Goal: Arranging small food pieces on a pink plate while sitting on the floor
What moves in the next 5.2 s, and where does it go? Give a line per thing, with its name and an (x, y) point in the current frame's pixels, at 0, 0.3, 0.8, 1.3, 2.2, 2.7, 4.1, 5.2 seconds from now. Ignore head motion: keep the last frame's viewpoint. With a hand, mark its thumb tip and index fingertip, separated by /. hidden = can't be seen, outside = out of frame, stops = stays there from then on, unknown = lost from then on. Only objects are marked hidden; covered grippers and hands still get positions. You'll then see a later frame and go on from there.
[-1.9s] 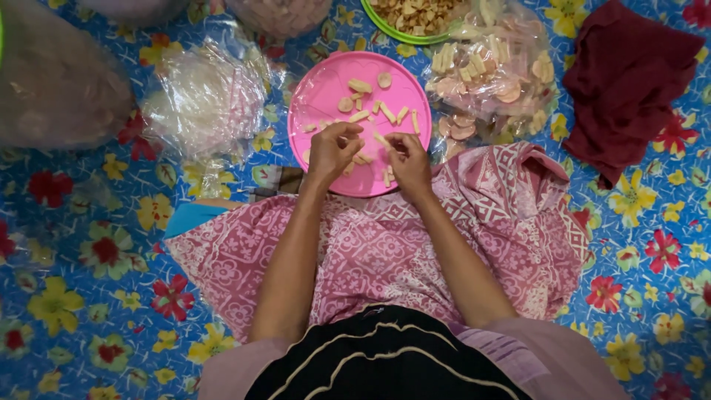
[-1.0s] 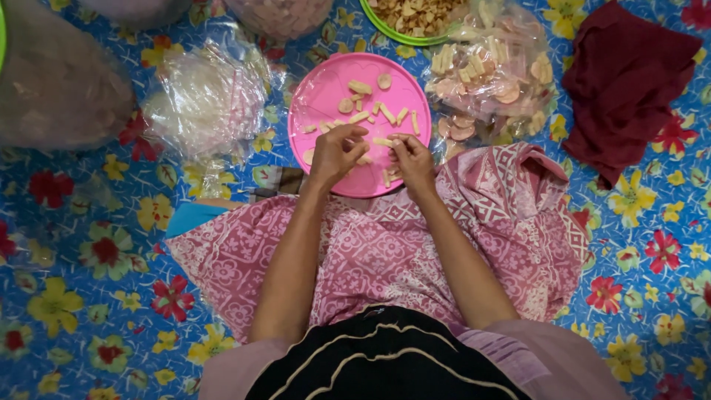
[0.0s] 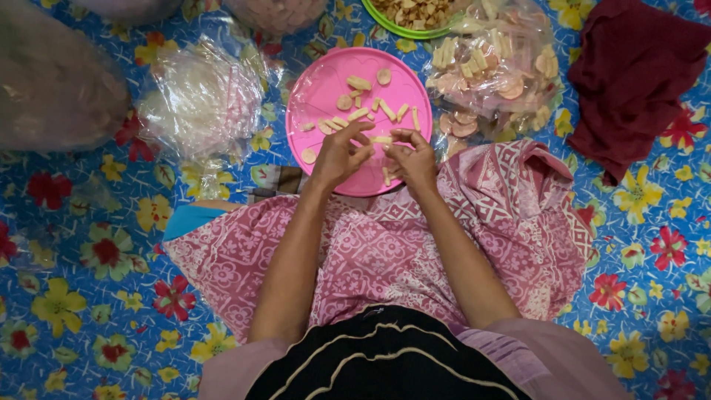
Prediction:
small clear plastic bag: (367, 142) (366, 143) (367, 146) (363, 144) (349, 135) (350, 137) (369, 146) (369, 153)
left hand: (374, 153)/(375, 126) (370, 150)/(374, 124) (373, 151)/(376, 128) (366, 144)/(369, 122) (353, 136)/(355, 117) (355, 139)/(358, 122) (374, 147)/(373, 138) (369, 148)/(367, 145)
right hand: (386, 151)/(396, 132) (387, 149)/(398, 129) (387, 150)/(400, 129) (384, 151)/(393, 127) (378, 155)/(375, 147) (395, 144)/(390, 137) (378, 151)/(386, 130) (375, 158)/(379, 154)

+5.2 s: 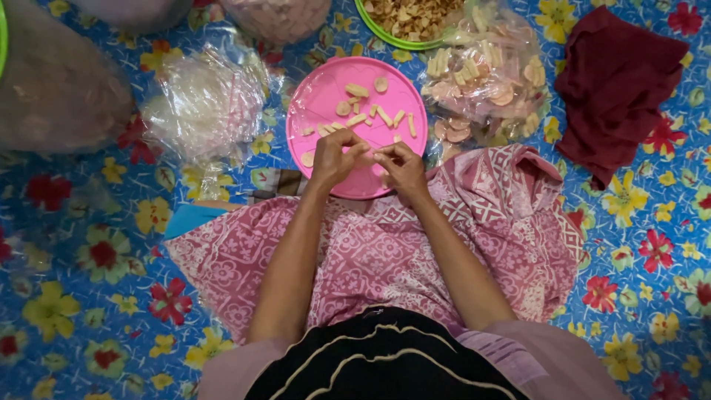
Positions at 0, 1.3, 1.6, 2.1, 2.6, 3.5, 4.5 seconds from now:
small clear plastic bag: (368, 153) (547, 58) (532, 65) stops
small clear plastic bag: hidden hidden hidden hidden (279, 102) (345, 122) (382, 145)
left hand: (368, 149)/(366, 146) (352, 123)/(355, 115) (352, 124)/(355, 118) (292, 106)/(290, 94) (297, 132)/(286, 113) (343, 132)/(350, 119) (385, 146)/(381, 143)
right hand: (374, 159)/(377, 155) (557, 71)/(568, 64) (542, 78)/(543, 56) (392, 147)/(389, 137) (392, 153)/(388, 144) (393, 148)/(389, 141) (384, 150)/(384, 147)

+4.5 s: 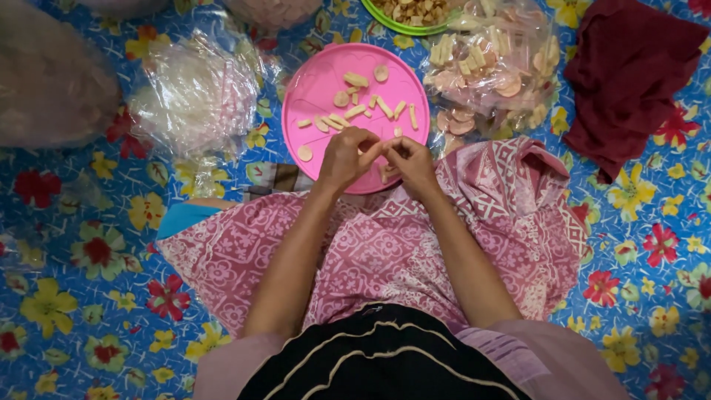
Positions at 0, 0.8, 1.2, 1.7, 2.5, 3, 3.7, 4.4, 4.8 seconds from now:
small clear plastic bag: (380, 144) (377, 153) (372, 140) (387, 142) (367, 132) (377, 142) (382, 147) (386, 146) (388, 144)
left hand: (384, 146)/(379, 143) (378, 154)/(368, 157) (362, 141)/(368, 130) (386, 157)/(386, 136) (373, 141)/(370, 119) (375, 152)/(377, 134) (382, 150)/(384, 128) (380, 151)/(387, 128) (382, 153)/(390, 129)
right hand: (383, 150)/(382, 147) (387, 162)/(377, 158) (392, 156)/(386, 148) (391, 162)/(386, 148) (406, 161)/(404, 153) (400, 145)/(402, 135) (394, 142)/(397, 134) (400, 136)/(403, 135) (398, 135)/(401, 134)

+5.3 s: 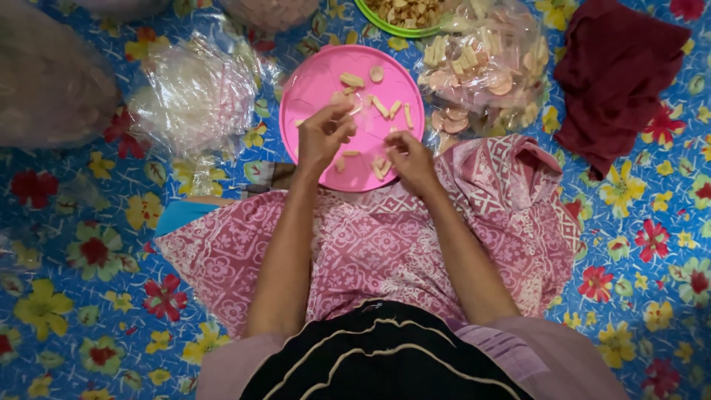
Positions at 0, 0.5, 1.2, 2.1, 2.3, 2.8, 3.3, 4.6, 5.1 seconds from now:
small clear plastic bag: (358, 114) (356, 116) (332, 105) (338, 95) (349, 109) (370, 135) (372, 138) (299, 80) (314, 88)
round pinkish cracker: (375, 74) (375, 74) (375, 74) (375, 89) (378, 114) (380, 135) (376, 135) hidden hidden
left hand: (355, 125)/(352, 102) (357, 130)/(355, 108) (333, 115)/(327, 93) (336, 111)/(330, 86) (348, 121)/(347, 97) (360, 144)/(366, 122) (362, 147)/(370, 116) (293, 85)/(283, 66) (311, 93)/(301, 70)
right hand: (386, 155)/(384, 143) (372, 176)/(372, 166) (379, 136)/(378, 128) (376, 95)/(374, 87) (379, 120)/(383, 110) (384, 135)/(389, 125) (383, 135)/(386, 126) (341, 101)/(331, 88) (338, 105)/(336, 91)

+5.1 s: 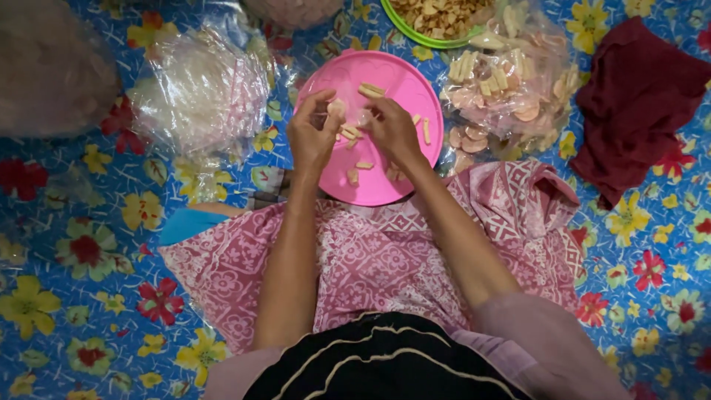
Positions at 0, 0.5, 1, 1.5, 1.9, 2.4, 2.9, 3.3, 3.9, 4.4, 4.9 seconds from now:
small clear plastic bag: (342, 107) (385, 143) (391, 155) (390, 151) (389, 159) (388, 164) (388, 164) (391, 164) (392, 161) (390, 165) (547, 98)
round pinkish cracker: (364, 117) (403, 150) (395, 155) hidden hidden hidden hidden hidden hidden hidden hidden
left hand: (338, 112)/(331, 88) (381, 152)/(391, 131) (391, 165)/(398, 140) (392, 156)/(387, 118) (392, 161)/(389, 131) (388, 169)/(393, 144) (389, 159)/(387, 155) (395, 159)/(394, 156) (391, 153)/(389, 155) (381, 144)/(384, 150) (370, 145)/(372, 131)
right hand: (362, 121)/(361, 107) (404, 155)/(409, 140) (402, 158)/(405, 148) (397, 162)/(408, 141) (398, 164)/(405, 141) (396, 172)/(400, 147) (391, 171)/(399, 150) (394, 163)/(394, 157) (394, 163)/(395, 164) (404, 165)/(402, 159) (556, 106)/(575, 92)

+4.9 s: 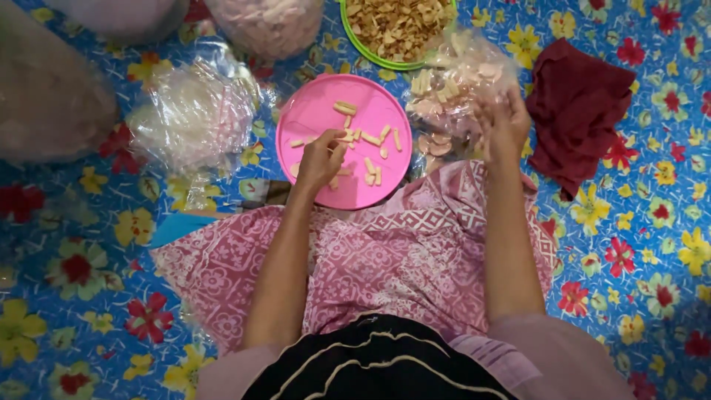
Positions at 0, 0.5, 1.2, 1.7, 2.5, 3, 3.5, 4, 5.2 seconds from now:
small clear plastic bag: hidden hidden hidden hidden (201, 81) (258, 79) (371, 145) (385, 146) (370, 158)
left hand: (344, 146)/(345, 134) (323, 147)/(324, 120) (222, 117)/(219, 110) (225, 115)/(221, 112) (196, 95)/(198, 92) (251, 96)/(245, 96) (364, 157)/(363, 159) (381, 168)/(373, 166) (359, 165)/(355, 150)
right hand: (496, 99)/(511, 89) (391, 159)/(390, 149) (387, 156)/(385, 149) (386, 155)/(385, 148) (387, 156)/(385, 150) (385, 156)/(385, 147) (380, 161)/(379, 153) (386, 157)/(397, 153) (382, 166)/(382, 167)

